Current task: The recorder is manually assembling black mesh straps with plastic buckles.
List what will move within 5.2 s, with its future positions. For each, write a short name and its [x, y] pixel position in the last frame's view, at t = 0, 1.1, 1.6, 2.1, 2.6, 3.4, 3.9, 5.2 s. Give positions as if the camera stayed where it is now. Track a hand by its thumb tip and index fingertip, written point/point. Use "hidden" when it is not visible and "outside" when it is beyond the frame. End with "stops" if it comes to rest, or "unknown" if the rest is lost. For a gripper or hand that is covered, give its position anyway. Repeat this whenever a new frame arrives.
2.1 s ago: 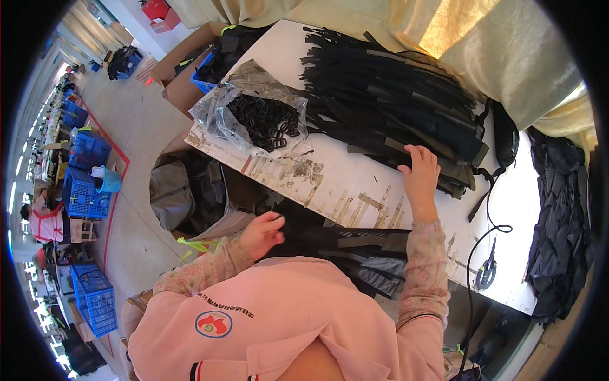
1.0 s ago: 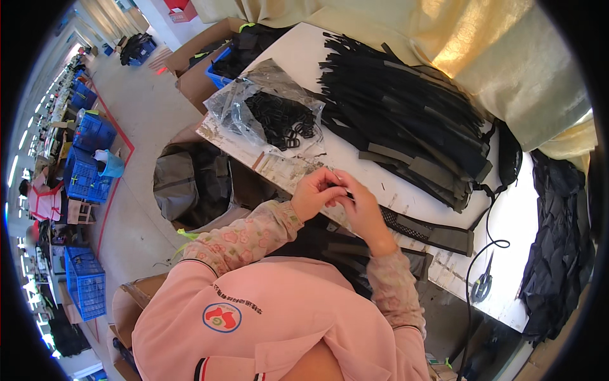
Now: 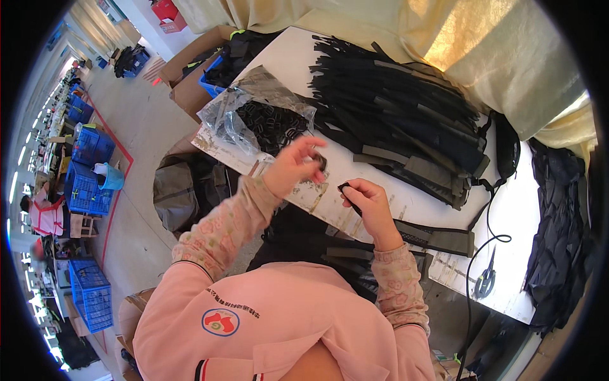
black and olive mesh strap: [403, 230] [405, 237] [405, 236] [401, 226] [403, 225] [363, 242] hidden hidden
black and olive mesh strap: hidden hidden hidden hidden hidden [393, 167] [380, 191] [398, 221]
black plastic buckle: [320, 162] [351, 192] [345, 197] [345, 199] [351, 204] [263, 208] hidden hidden
left hand: [319, 162]/[322, 154] [340, 198]/[347, 193] [339, 195]/[342, 188] [347, 193]/[347, 192] [348, 212]/[351, 204] [274, 217]/[270, 205] [353, 161]/[363, 159] [296, 137]/[296, 132]
right hand: [348, 191]/[343, 189] [354, 199]/[360, 189] [350, 205]/[350, 191] [351, 211]/[350, 205] [357, 205]/[366, 202] [408, 171]/[411, 162] [407, 217]/[407, 206] [330, 191]/[328, 178]

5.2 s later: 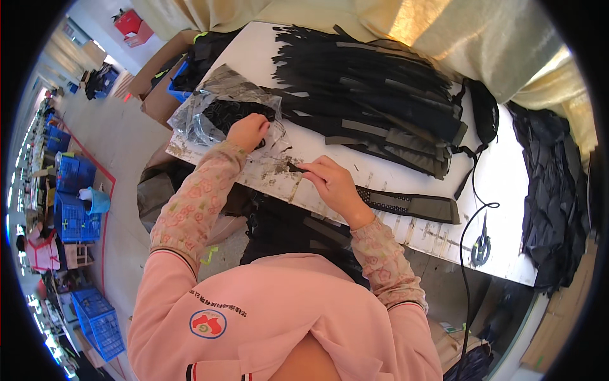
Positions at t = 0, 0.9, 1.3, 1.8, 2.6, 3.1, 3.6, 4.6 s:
black and olive mesh strap: [381, 200] [392, 211] [390, 209] [391, 209] [388, 208] [388, 200] [388, 199] [347, 229]
black plastic buckle: hidden [306, 174] [312, 182] [316, 185] [320, 189] [328, 185] [331, 191] hidden
left hand: [269, 130]/[268, 125] [299, 174]/[309, 168] [305, 177]/[317, 173] [311, 180]/[324, 176] [316, 180]/[323, 176] [324, 176]/[323, 175] [332, 198]/[331, 186] [322, 170]/[333, 172]
right hand: [307, 178]/[303, 166] [330, 182]/[321, 181] [325, 190]/[319, 192] [328, 192]/[323, 190] [327, 195]/[328, 188] [331, 192]/[337, 184] [340, 185]/[347, 180] [391, 171]/[389, 167]

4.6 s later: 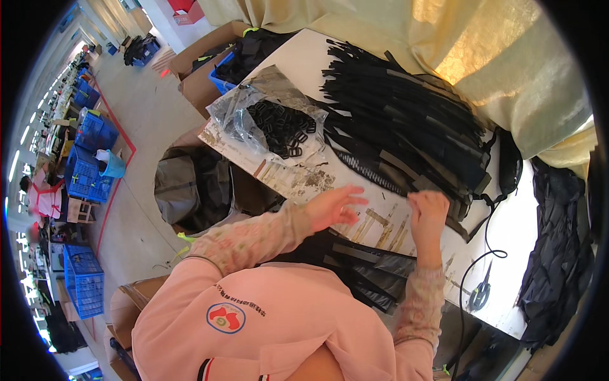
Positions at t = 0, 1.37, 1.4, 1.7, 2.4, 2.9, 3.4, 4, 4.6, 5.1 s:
black and olive mesh strap: [385, 183] [403, 242] [404, 242] [413, 248] [415, 247] [410, 245] stops
black plastic buckle: hidden [316, 147] [322, 156] [338, 186] [349, 203] [348, 199] [350, 200] [352, 202] [354, 212] [355, 215]
left hand: [352, 190]/[362, 194] [309, 149]/[310, 143] [314, 158]/[317, 151] [330, 179]/[338, 185] [346, 194]/[350, 201] [346, 191]/[349, 198] [346, 192]/[349, 199] [352, 191]/[349, 195] [356, 201]/[353, 198] [353, 225]/[358, 214]
right hand: [415, 204]/[414, 200] [349, 204]/[347, 194] [351, 204]/[349, 194] [360, 206]/[357, 197] [359, 214]/[357, 208] [357, 211]/[356, 207] [355, 211]/[357, 204] [360, 208]/[359, 203] [356, 214]/[369, 209] [371, 206]/[367, 204]

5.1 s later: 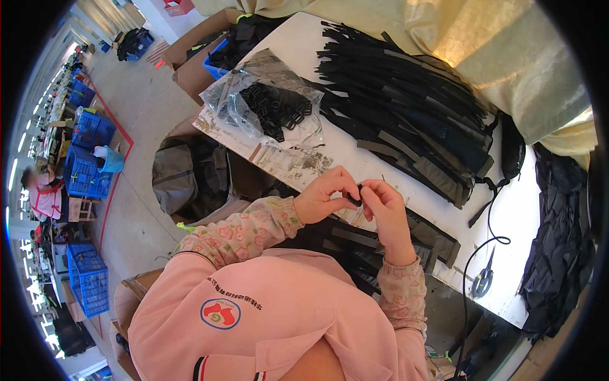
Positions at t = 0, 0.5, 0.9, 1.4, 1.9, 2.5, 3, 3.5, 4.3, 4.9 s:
black and olive mesh strap: [412, 225] [384, 217] stops
black and olive mesh strap: hidden [403, 156] [400, 179] [388, 200] [399, 219] [399, 221] [407, 228] [414, 232] stops
black plastic buckle: [353, 197] [279, 196] hidden hidden hidden hidden hidden hidden hidden hidden
black plastic buckle: hidden hidden hidden hidden hidden hidden [335, 170] [345, 185] stops
left hand: [351, 208]/[355, 196] [292, 209]/[288, 192] [373, 170]/[385, 177] [342, 163]/[345, 162] [333, 181]/[330, 177] [288, 131]/[290, 119] [329, 162]/[334, 167] [343, 177]/[345, 183] [343, 174]/[346, 180] [343, 179]/[344, 186]
right hand: [369, 188]/[365, 186] [412, 169]/[417, 160] [421, 204]/[424, 195] [418, 238]/[422, 232] [339, 191]/[343, 168] [336, 189]/[334, 181] [355, 186]/[351, 180] [354, 196]/[351, 193] stops

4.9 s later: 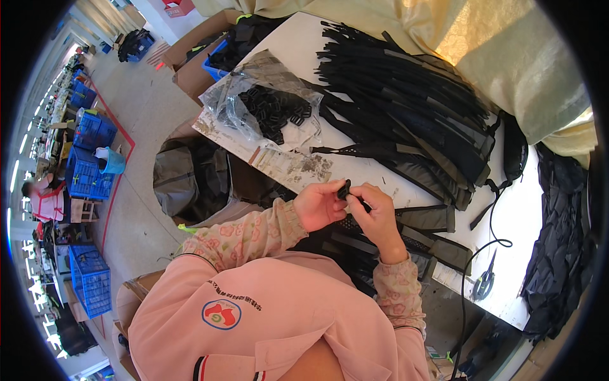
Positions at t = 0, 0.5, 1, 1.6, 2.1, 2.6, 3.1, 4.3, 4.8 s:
black and olive mesh strap: [411, 236] [411, 236] [413, 239] [410, 234] [411, 232] [414, 233] [378, 229] hidden hidden
black and olive mesh strap: [388, 152] [388, 152] [388, 152] [388, 152] [388, 152] [388, 152] [394, 157] [390, 227] [406, 235]
black plastic buckle: [344, 190] [344, 192] [349, 192] [352, 191] [358, 200] [358, 209] [298, 197] hidden hidden
left hand: [343, 182]/[344, 189] [343, 184]/[342, 191] [345, 184]/[346, 191] [351, 178]/[347, 186] [357, 189]/[353, 187] [353, 220]/[358, 205] [299, 204]/[298, 190] [299, 124]/[299, 115] [304, 118]/[303, 115]
right hand: [351, 201]/[352, 198] [353, 199]/[352, 199] [358, 198]/[354, 196] [362, 197]/[360, 191] [360, 203]/[372, 199] [366, 196]/[365, 197] [426, 166]/[429, 158] [331, 190]/[328, 174] [344, 185]/[340, 180]

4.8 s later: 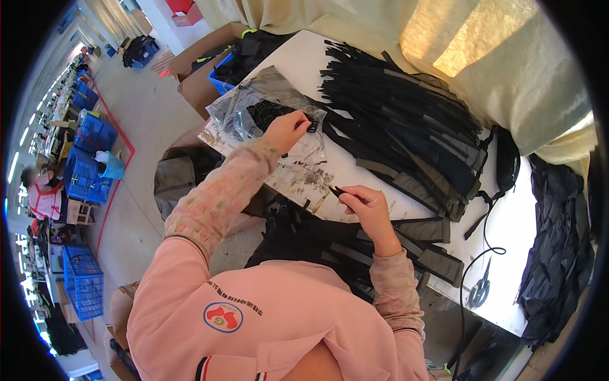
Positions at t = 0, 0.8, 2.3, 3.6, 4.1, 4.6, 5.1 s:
black plastic buckle: [312, 126] [341, 204] [340, 210] [343, 214] [346, 212] [345, 213] [350, 208]
left hand: [306, 133]/[306, 130] [336, 201]/[346, 193] [340, 208]/[346, 200] [342, 212]/[349, 204] [344, 207]/[351, 200] [344, 206]/[350, 199] [350, 200]/[348, 199]
right hand: [345, 197]/[341, 193] [351, 211]/[344, 213] [348, 222]/[349, 218] [349, 222]/[349, 218] [353, 218]/[352, 214] [350, 218]/[351, 211] [352, 221]/[359, 211]

